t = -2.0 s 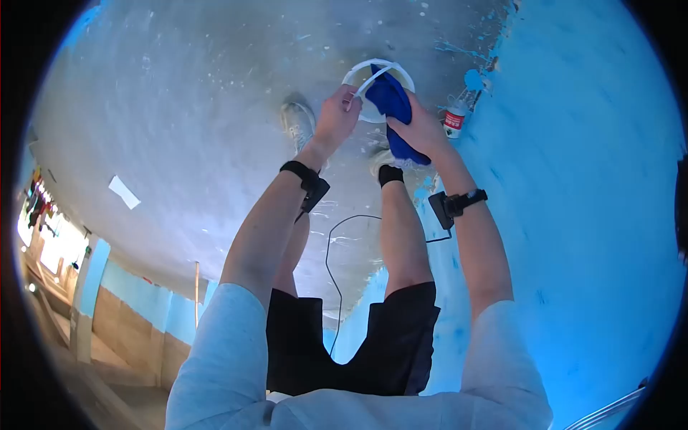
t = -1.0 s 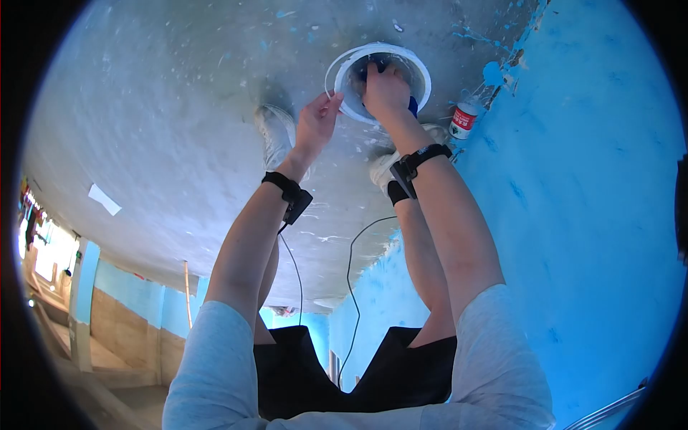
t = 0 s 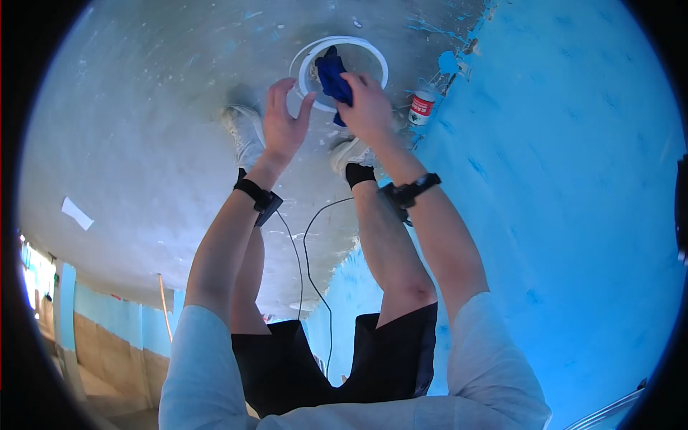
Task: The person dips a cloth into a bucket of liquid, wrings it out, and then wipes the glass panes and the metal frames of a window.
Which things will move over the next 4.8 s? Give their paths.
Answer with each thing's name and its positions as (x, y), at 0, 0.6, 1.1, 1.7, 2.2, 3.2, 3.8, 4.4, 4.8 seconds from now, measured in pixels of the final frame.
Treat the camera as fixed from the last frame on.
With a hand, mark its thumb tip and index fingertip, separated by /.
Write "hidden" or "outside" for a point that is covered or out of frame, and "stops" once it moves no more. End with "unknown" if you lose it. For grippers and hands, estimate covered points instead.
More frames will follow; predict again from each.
blue cloth: (333, 80) (355, 98) (361, 109) (363, 113) (357, 101) (397, 171) (373, 118) (356, 98) (351, 96)
left hand: (312, 94)/(292, 79) (331, 55)/(354, 61) (348, 65)/(356, 69) (359, 68)/(382, 56) (376, 60)/(360, 65) (382, 140)/(424, 143) (353, 96)/(371, 79) (347, 111)/(338, 100) (343, 100)/(339, 77)
right hand: (339, 103)/(345, 77) (349, 97)/(361, 74) (397, 89)/(363, 86) (367, 126)/(332, 123) (339, 135)/(342, 108) (402, 189)/(367, 164) (375, 155)/(359, 132) (374, 106)/(374, 83) (349, 116)/(360, 88)

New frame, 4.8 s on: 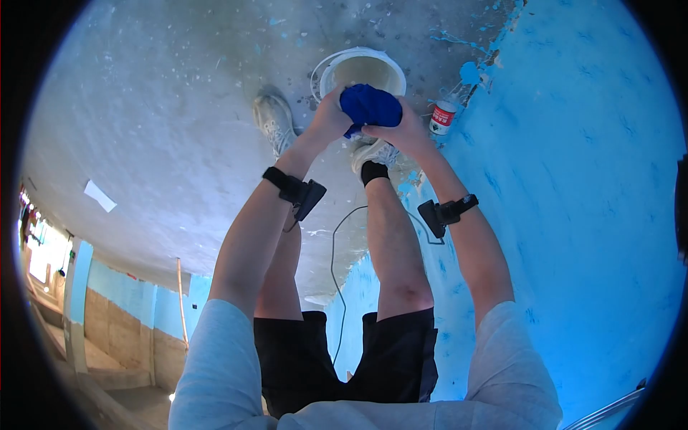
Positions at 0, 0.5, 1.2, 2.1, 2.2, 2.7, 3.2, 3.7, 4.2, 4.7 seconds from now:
blue cloth: (371, 107) (392, 129) (383, 128) (440, 178) (438, 186) (442, 197) (448, 241) (447, 348) outside outside
small white plastic bucket: (362, 75) (362, 75) (362, 75) (372, 92) (378, 98) (371, 48) outside outside stops
left hand: (362, 112)/(360, 89) (379, 151)/(376, 90) (364, 137)/(368, 114) (353, 99)/(333, 92) (372, 103)/(355, 104) (372, 43)/(350, 58) outside (445, 372)/(464, 329) outside outside
right hand: (368, 127)/(380, 100) (393, 139)/(383, 130) (379, 141)/(389, 121) (433, 192)/(454, 184) (431, 197)/(452, 190) (429, 208)/(450, 205) (435, 249)/(455, 244) (425, 354)/(462, 333) outside outside

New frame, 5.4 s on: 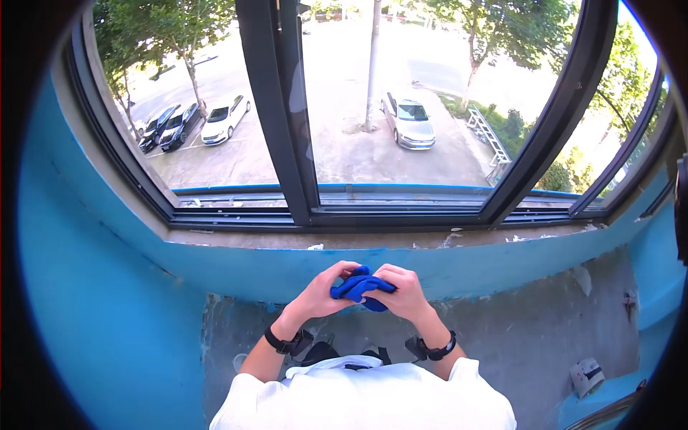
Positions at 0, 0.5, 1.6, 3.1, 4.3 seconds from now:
blue cloth: (362, 288) (314, 252) (389, 249) (364, 113) (466, 139)
left hand: (366, 303)/(364, 275) (296, 252)/(299, 233) (388, 249)/(388, 232) (382, 130)/(367, 109) (471, 152)/(476, 137)
right hand: (369, 288)/(374, 280) (333, 276)/(339, 247) (399, 247)/(402, 232) (411, 120)/(442, 105) (478, 162)/(494, 147)

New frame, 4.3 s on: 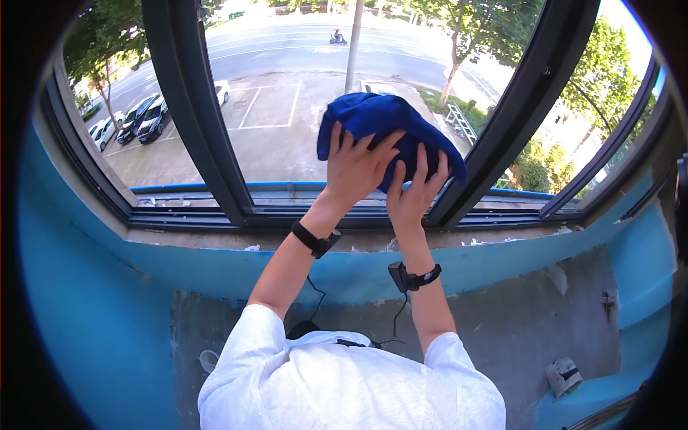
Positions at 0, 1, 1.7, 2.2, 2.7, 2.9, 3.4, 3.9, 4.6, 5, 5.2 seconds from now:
blue cloth: (389, 135) (300, 104) (423, 116) (226, 114) (316, 96) (418, 107) (425, 130) (229, 119) (435, 110) (426, 108) (322, 86)
left hand: (396, 151)/(402, 132) (300, 120)/(282, 99) (427, 134)/(431, 118) (221, 132)/(211, 116) (313, 112)/(302, 91) (421, 123)/(423, 105) (427, 147)/(433, 132) (228, 135)/(216, 120) (433, 135)/(430, 126) (427, 133)/(425, 116) (325, 111)/(312, 83)
right hand: (405, 162)/(424, 145) (297, 115)/(316, 87) (433, 128)/(462, 111) (222, 124)/(233, 97) (314, 106)/(333, 80) (426, 118)/(455, 100) (428, 132)/(462, 121) (223, 127)/(235, 100) (442, 129)/(464, 108) (431, 129)/(455, 104) (311, 115)/(350, 75)

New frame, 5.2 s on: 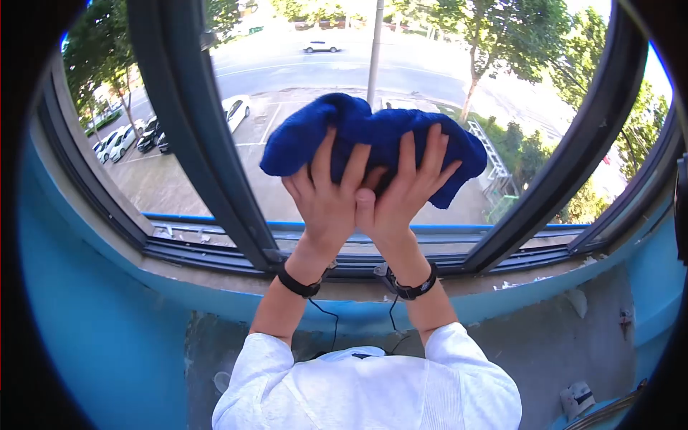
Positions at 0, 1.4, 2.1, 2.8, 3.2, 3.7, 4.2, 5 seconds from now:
blue cloth: (372, 145) (296, 143) (334, 100) (399, 194) (442, 184) (486, 186) (331, 126) (419, 129)
left hand: (372, 171)/(359, 140) (307, 166)/(285, 138) (351, 121)/(339, 84) (405, 212)/(405, 189) (446, 201)/(450, 178) (494, 207)/(502, 182) (316, 148)/(300, 111) (420, 152)/(400, 113)
right hand: (362, 188)/(408, 133) (297, 170)/(328, 126) (346, 121)/(381, 77) (401, 213)/(428, 190) (444, 204)/(475, 182) (489, 204)/(519, 185) (317, 151)/(339, 110) (422, 152)/(441, 117)

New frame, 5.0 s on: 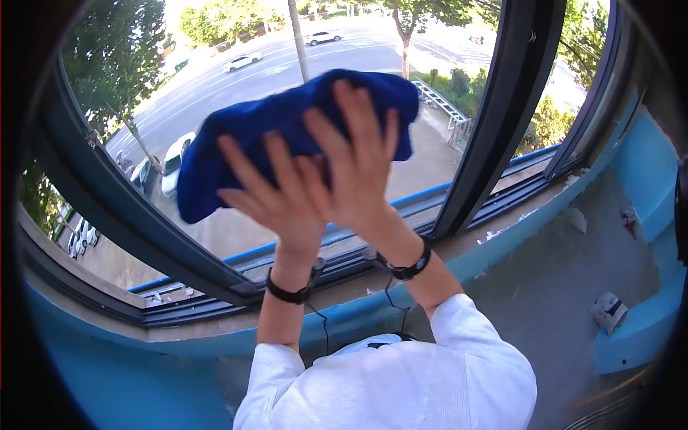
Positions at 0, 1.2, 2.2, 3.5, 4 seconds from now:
blue cloth: (296, 134) (173, 263) (418, 171) (405, 173) (286, 215)
left hand: (311, 155)/(268, 128) (177, 282)/(158, 267) (429, 190)/(432, 169) (418, 189)/(412, 163) (303, 229)/(290, 207)
right hand: (309, 157)/(312, 112) (177, 283)/(164, 266) (426, 182)/(455, 156) (423, 195)/(437, 168) (302, 241)/(314, 207)

